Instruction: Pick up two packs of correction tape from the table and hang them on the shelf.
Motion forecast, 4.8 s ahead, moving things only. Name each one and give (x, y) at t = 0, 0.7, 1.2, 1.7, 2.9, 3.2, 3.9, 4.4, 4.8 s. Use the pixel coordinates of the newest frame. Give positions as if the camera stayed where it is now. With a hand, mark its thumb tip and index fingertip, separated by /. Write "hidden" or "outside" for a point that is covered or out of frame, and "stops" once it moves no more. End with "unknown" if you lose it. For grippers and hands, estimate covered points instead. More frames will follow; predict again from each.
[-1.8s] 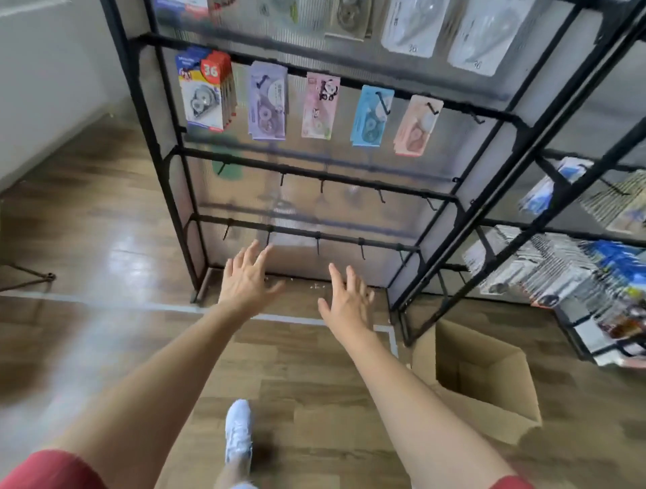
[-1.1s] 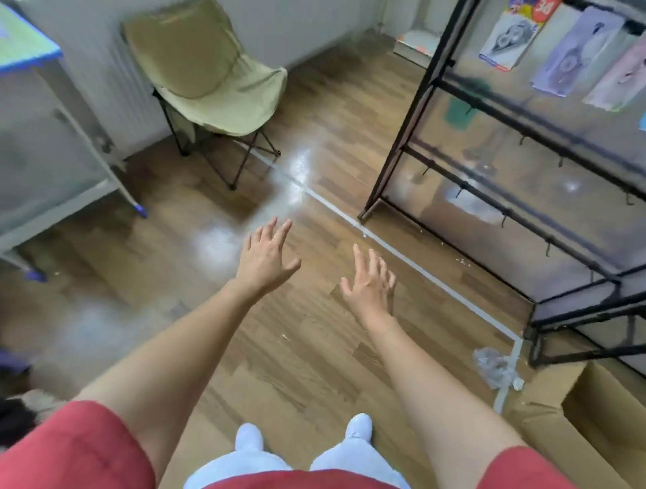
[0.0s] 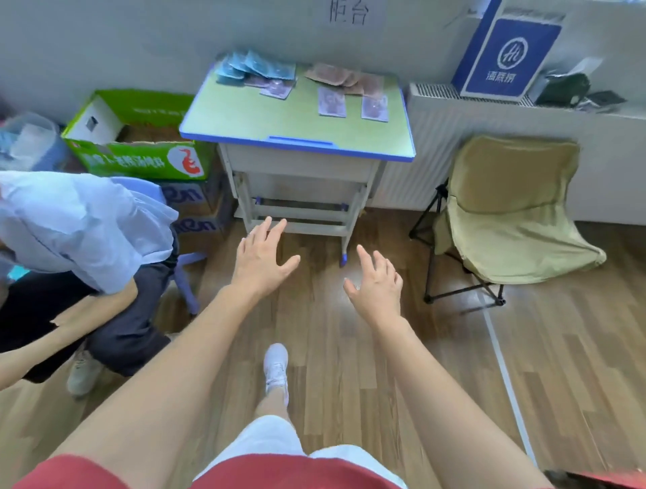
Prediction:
purple correction tape pack: (332, 102) (332, 102) (332, 102) (331, 107) (307, 126) (307, 152) (343, 301) outside outside
purple correction tape pack: (374, 107) (374, 107) (374, 107) (373, 113) (373, 144) (366, 177) (401, 361) outside outside
left hand: (295, 251)/(281, 216) (299, 126)/(289, 104) (340, 101)/(329, 87) (344, 114)/(332, 95) (318, 135)/(313, 119) (314, 164)/(314, 143) (345, 329)/(355, 292) outside outside
right hand: (348, 274)/(363, 242) (339, 142)/(355, 125) (364, 110)/(376, 98) (357, 117)/(373, 110) (358, 141)/(377, 137) (351, 175)/(371, 170) (381, 362)/(411, 351) outside outside

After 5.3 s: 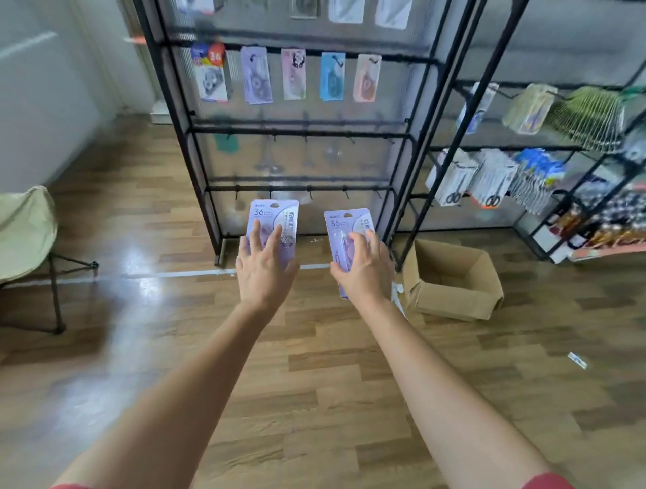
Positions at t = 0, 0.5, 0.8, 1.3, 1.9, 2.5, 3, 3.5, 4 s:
purple correction tape pack: (272, 236) (257, 94) (248, 67) (256, 58) (249, 66) (253, 76) stops
purple correction tape pack: (350, 249) (339, 116) (323, 90) (314, 68) (302, 76) (300, 80) (299, 75) (298, 75) (280, 92)
left hand: (292, 260)/(277, 226) (282, 121)/(264, 82) (271, 92)/(252, 52) (273, 77)/(258, 49) (262, 80)/(250, 59) (264, 95)/(256, 72) (265, 89)/(259, 62) (261, 97)/(250, 72) (242, 99)/(228, 77)
right hand: (336, 259)/(352, 235) (318, 135)/(337, 108) (302, 105)/(320, 78) (299, 68)/(313, 47) (287, 73)/(299, 58) (285, 85)/(294, 67) (285, 81)/(292, 57) (286, 82)/(293, 61) (271, 101)/(276, 80)

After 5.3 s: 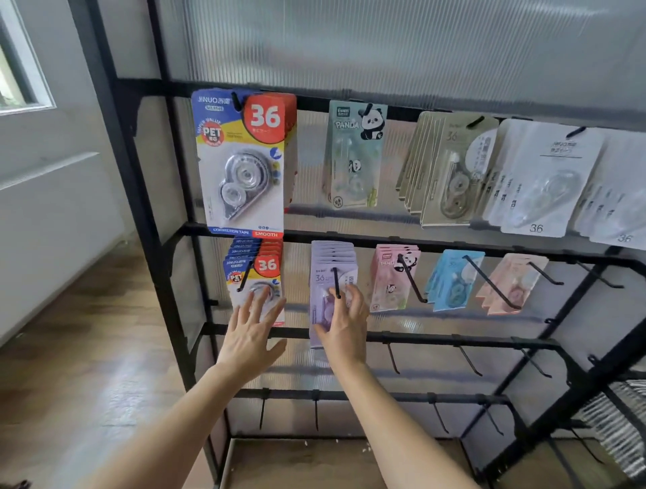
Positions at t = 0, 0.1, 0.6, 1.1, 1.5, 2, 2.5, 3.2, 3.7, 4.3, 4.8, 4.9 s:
left hand: (288, 334)/(282, 289) (286, 335)/(281, 290) (292, 392)/(286, 340) outside outside unknown
right hand: (310, 329)/(330, 291) (307, 329)/(328, 291) (331, 388)/(347, 341) outside outside unknown

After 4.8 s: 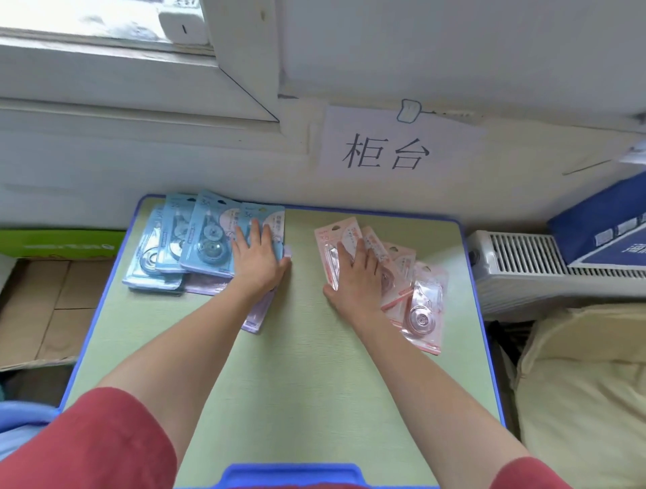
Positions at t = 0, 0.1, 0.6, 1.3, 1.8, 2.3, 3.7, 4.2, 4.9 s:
blue correction tape pack: (260, 237) (263, 246) (264, 270) outside outside outside hidden hidden hidden
pink correction tape pack: (341, 254) (342, 254) (346, 277) outside outside hidden hidden hidden hidden
left hand: (287, 252)/(261, 220) (291, 257)/(269, 228) (290, 290)/(270, 258) outside/(309, 474) outside outside unknown
right hand: (328, 282)/(342, 240) (328, 281)/(342, 239) (324, 306)/(345, 263) outside outside unknown

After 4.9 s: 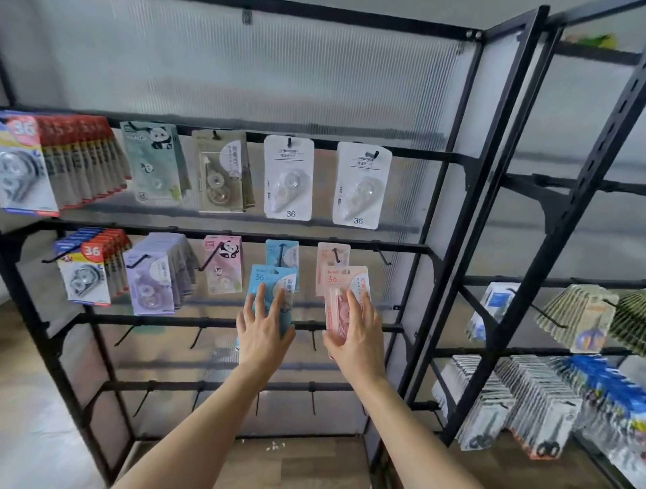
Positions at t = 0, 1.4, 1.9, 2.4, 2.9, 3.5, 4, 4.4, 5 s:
blue correction tape pack: (271, 301) (280, 266) stops
pink correction tape pack: (347, 303) (339, 268) (341, 280) (338, 287) (339, 285) (335, 271) stops
left hand: (293, 318)/(275, 280) (293, 287)/(286, 252) (293, 297)/(284, 262) (294, 305)/(285, 270) (301, 305)/(290, 270) (303, 294)/(294, 262) (295, 296)/(289, 262) (287, 347)/(281, 307) outside/(252, 449)
right hand: (323, 331)/(349, 289) (321, 288)/(337, 259) (321, 299)/(340, 271) (319, 312)/(336, 277) (322, 310)/(339, 277) (320, 291)/(333, 262) (321, 289)/(334, 256) (323, 349)/(333, 317) outside/(333, 462)

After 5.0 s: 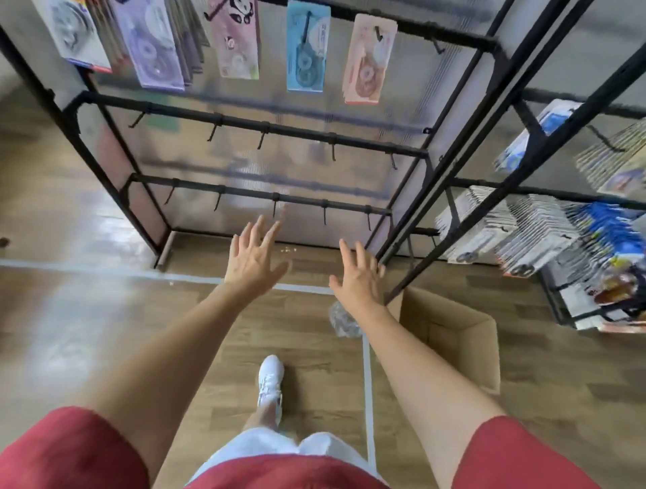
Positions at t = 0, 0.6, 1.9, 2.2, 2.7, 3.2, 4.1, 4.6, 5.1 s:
left hand: (287, 259)/(275, 217) (110, 429)/(52, 386) unknown
right hand: (333, 272)/(345, 237) (179, 409)/(182, 348) outside unknown

